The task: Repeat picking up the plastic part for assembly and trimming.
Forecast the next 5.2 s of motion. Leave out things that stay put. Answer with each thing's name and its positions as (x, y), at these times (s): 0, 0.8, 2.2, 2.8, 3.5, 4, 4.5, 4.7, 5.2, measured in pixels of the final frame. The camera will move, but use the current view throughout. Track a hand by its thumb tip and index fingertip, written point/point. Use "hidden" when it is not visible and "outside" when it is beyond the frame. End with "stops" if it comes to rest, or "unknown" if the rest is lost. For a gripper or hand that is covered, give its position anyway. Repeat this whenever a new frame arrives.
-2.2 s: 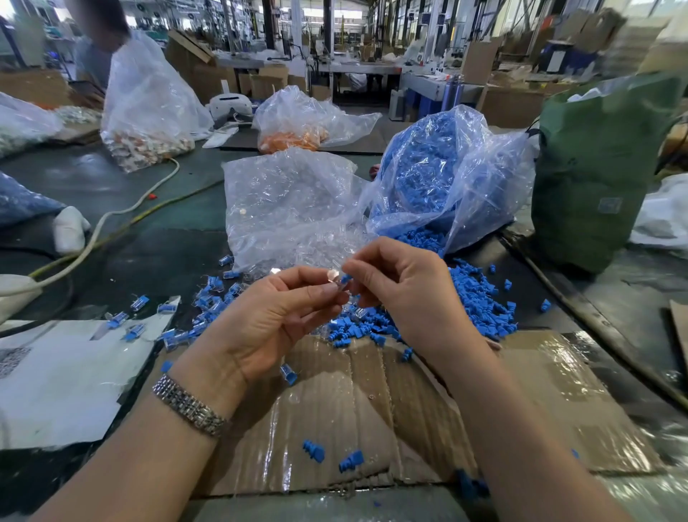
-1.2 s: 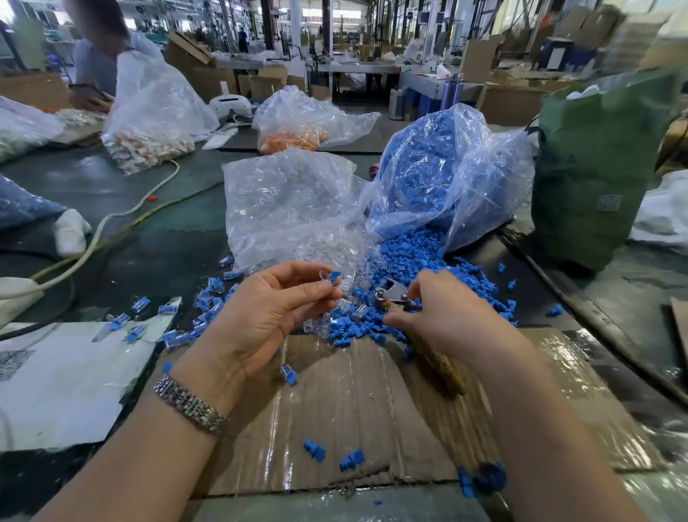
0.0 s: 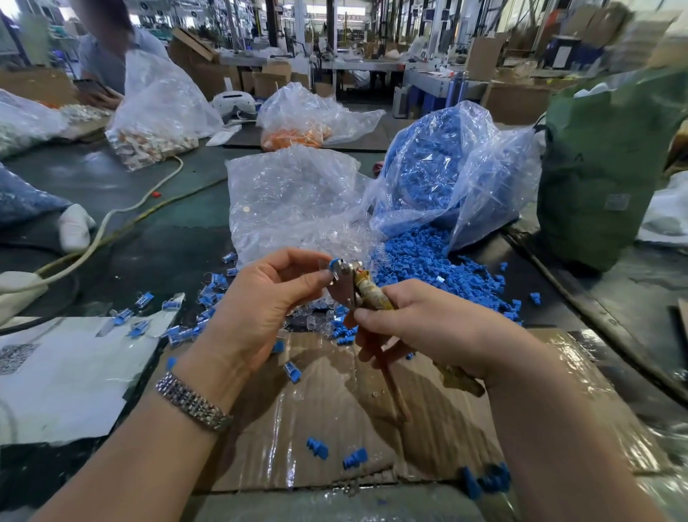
cutting pliers with taped handle: (371, 307) (402, 281) (425, 345) (422, 334) (418, 322) (413, 279) (369, 303) stops
small blue plastic part: hidden hidden hidden (343, 279) (340, 278) (329, 267) stops
small clear plastic part: hidden hidden (336, 292) (335, 284) (331, 279) (322, 270) (322, 266) hidden hidden
left hand: (326, 277)/(331, 259) (327, 281)/(326, 259) (335, 299)/(330, 289) (335, 297)/(342, 279) (330, 293)/(336, 280) (320, 281)/(328, 266) (322, 276)/(326, 260) stops
right hand: (352, 313)/(359, 332) (377, 288)/(401, 312) (362, 275)/(358, 274) (352, 278)/(350, 278) (394, 332)/(428, 312) (405, 294)/(424, 312) (349, 313)/(362, 334) (343, 307)/(358, 335) (333, 295)/(354, 334)

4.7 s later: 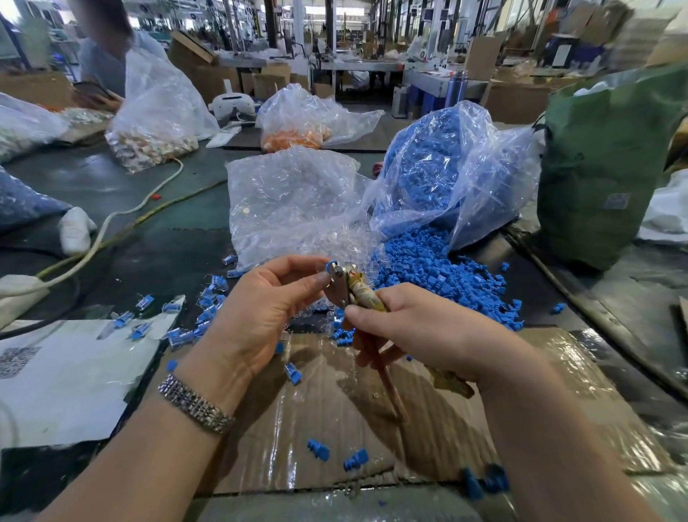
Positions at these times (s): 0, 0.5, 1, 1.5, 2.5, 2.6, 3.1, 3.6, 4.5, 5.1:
cutting pliers with taped handle: (368, 305) (364, 302) (405, 291) (403, 301) (433, 354) (433, 354) hidden hidden hidden (414, 322)
small blue plastic part: (330, 267) (326, 267) (236, 272) hidden hidden hidden hidden hidden hidden hidden
small blue plastic part: hidden hidden hidden hidden (359, 285) (359, 280) (351, 290) (350, 275) (342, 275) (338, 267)
small clear plastic part: hidden hidden hidden hidden hidden hidden hidden (345, 285) (334, 276) (328, 271)
left hand: (325, 282)/(329, 265) (326, 277)/(331, 262) (241, 271)/(248, 262) (328, 314)/(327, 314) (335, 299)/(336, 300) (335, 299)/(337, 301) (337, 296)/(335, 300) (337, 289)/(349, 278) (334, 291)/(343, 277) (327, 285)/(333, 270)
right hand: (342, 308)/(358, 336) (333, 297)/(354, 336) (390, 303)/(423, 301) (391, 314)/(420, 300) (363, 287)/(356, 280) (359, 286)/(359, 281) (352, 290)/(354, 288) (356, 273)/(354, 272) (347, 275)/(346, 276) (394, 323)/(426, 320)

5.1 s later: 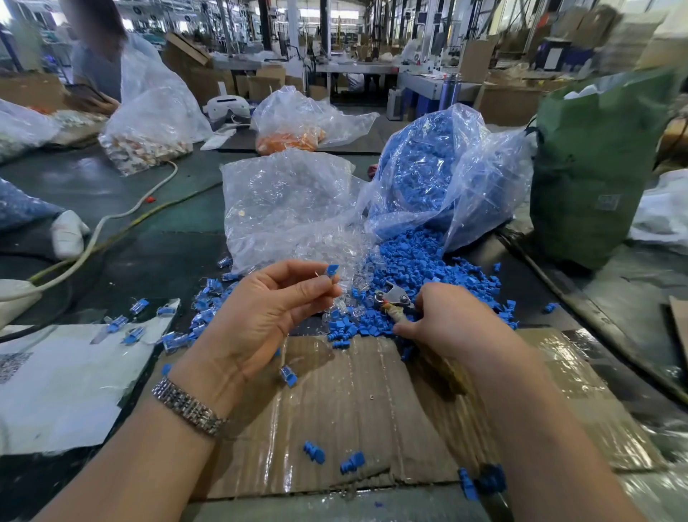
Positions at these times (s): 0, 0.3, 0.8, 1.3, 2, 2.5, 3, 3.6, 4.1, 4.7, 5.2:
cutting pliers with taped handle: (409, 323) (407, 278) (365, 301) (356, 302) (406, 281) (396, 297) hidden hidden hidden (434, 368) (434, 368)
left hand: (321, 287)/(328, 272) (313, 278)/(321, 262) (316, 281)/(322, 263) (321, 282)/(327, 265) (257, 271)/(262, 270) (332, 310)/(356, 291) (329, 326)/(341, 320) (321, 329)/(330, 317) (340, 343)/(338, 335) (328, 300)/(341, 290) (332, 300)/(342, 287)
right hand: (389, 324)/(420, 321) (405, 290)/(426, 310) (344, 312)/(360, 332) (325, 298)/(355, 329) (388, 290)/(417, 298) (378, 312)/(417, 300) (359, 330)/(359, 321) (375, 301)/(370, 304) (369, 300)/(365, 302) (358, 278)/(353, 275) (353, 291)/(345, 286)

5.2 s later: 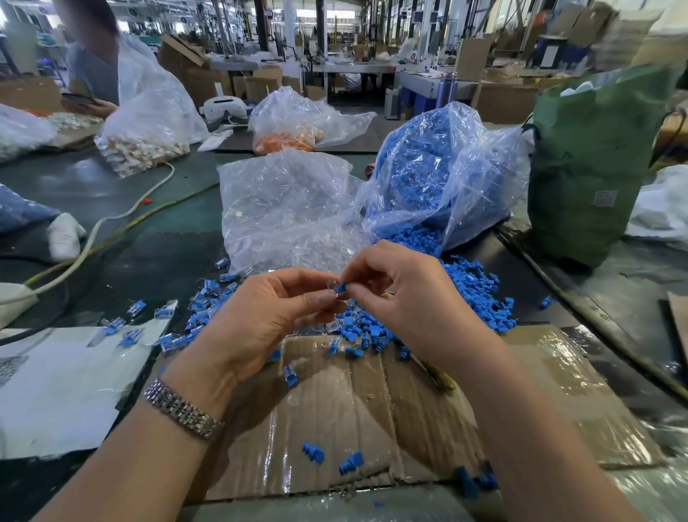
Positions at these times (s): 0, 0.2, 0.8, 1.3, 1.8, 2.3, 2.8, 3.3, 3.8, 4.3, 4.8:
cutting pliers with taped handle: (434, 371) (422, 347) (398, 298) (358, 296) (350, 299) (380, 268) (395, 296) (390, 291) (452, 320) stops
small blue plastic part: (340, 288) (339, 289) (322, 268) (307, 255) (313, 265) hidden hidden hidden hidden hidden hidden
small clear plastic part: (332, 286) (333, 290) (314, 272) (302, 260) hidden hidden hidden hidden hidden hidden hidden
small clear plastic part: hidden hidden hidden hidden hidden hidden hidden (318, 301) (323, 289) stops
left hand: (329, 300)/(339, 287) (330, 299)/(339, 286) (312, 281)/(325, 265) (301, 270)/(311, 254) (312, 277)/(319, 258) (263, 266)/(269, 261) (339, 319)/(338, 316) (317, 308)/(316, 307) (317, 300)/(327, 286) (323, 300)/(330, 287) (323, 301)/(332, 286)
right hand: (351, 291)/(343, 286) (343, 292)/(339, 285) (399, 312)/(426, 321) (341, 310)/(349, 335) (330, 302)/(351, 338) (358, 279)/(385, 301) (379, 310)/(412, 299) (372, 300)/(401, 280) (344, 321)/(349, 316) (347, 275)/(344, 273) (347, 272)/(350, 263)

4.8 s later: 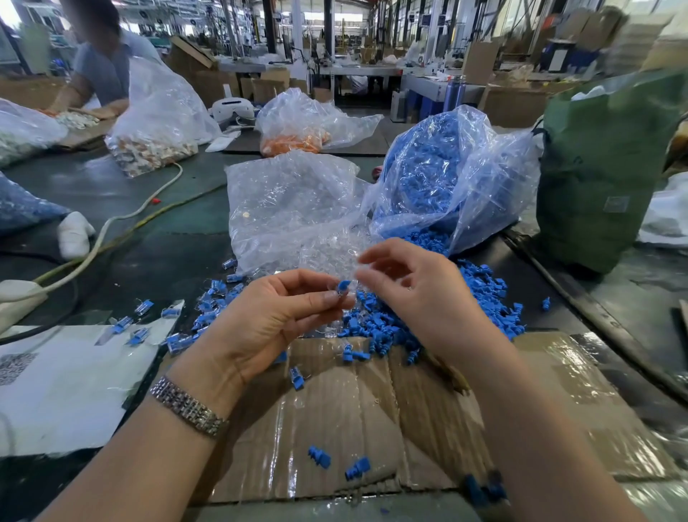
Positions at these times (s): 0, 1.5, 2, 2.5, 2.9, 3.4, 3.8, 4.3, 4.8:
cutting pliers with taped handle: (448, 371) (360, 302) (393, 282) (403, 302) (396, 298) (399, 289) stops
small blue plastic part: (343, 285) (323, 267) hidden hidden hidden hidden hidden hidden hidden
small clear plastic part: hidden hidden hidden hidden hidden (338, 307) (340, 288) (344, 288) (335, 282)
left hand: (332, 303)/(341, 289) (319, 282)/(324, 262) (279, 280)/(287, 282) (345, 324)/(342, 321) (319, 316)/(321, 315) (332, 314)/(329, 295) (332, 296)/(336, 284) (339, 300)/(344, 280) (331, 295)/(341, 276)
right hand: (356, 274)/(359, 266) (337, 304)/(361, 339) (372, 292)/(407, 314) (389, 316)/(428, 310) (374, 307)/(397, 296) (368, 327)/(373, 329) (361, 273)/(365, 284) (352, 268)/(352, 272) (368, 250)/(366, 259)

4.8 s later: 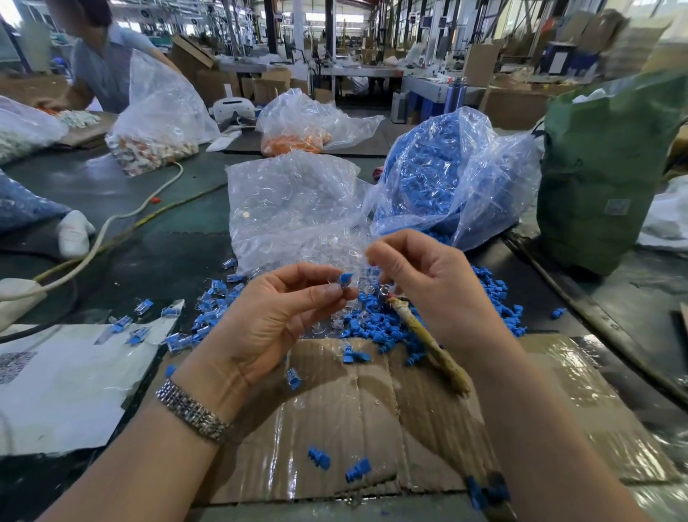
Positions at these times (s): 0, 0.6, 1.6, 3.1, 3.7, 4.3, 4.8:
cutting pliers with taped handle: (425, 336) (415, 280) (367, 306) (403, 302) hidden hidden hidden
small blue plastic part: (345, 280) (326, 261) (328, 272) hidden hidden hidden hidden
small clear plastic part: (337, 283) (319, 266) hidden hidden hidden hidden hidden
small clear plastic part: hidden hidden hidden hidden (337, 320) (331, 291) (338, 289)
left hand: (333, 296)/(343, 277) (317, 277)/(323, 263) (323, 285)/(326, 272) (344, 330)/(362, 327) (338, 323)/(334, 315) (333, 303)/(340, 291) (336, 300)/(345, 287)
right hand: (370, 251)/(368, 260) (409, 299)/(427, 316) (343, 308)/(369, 344) (387, 316)/(422, 301) (360, 322)/(367, 316) (366, 290)/(365, 287) (354, 284)/(353, 286)

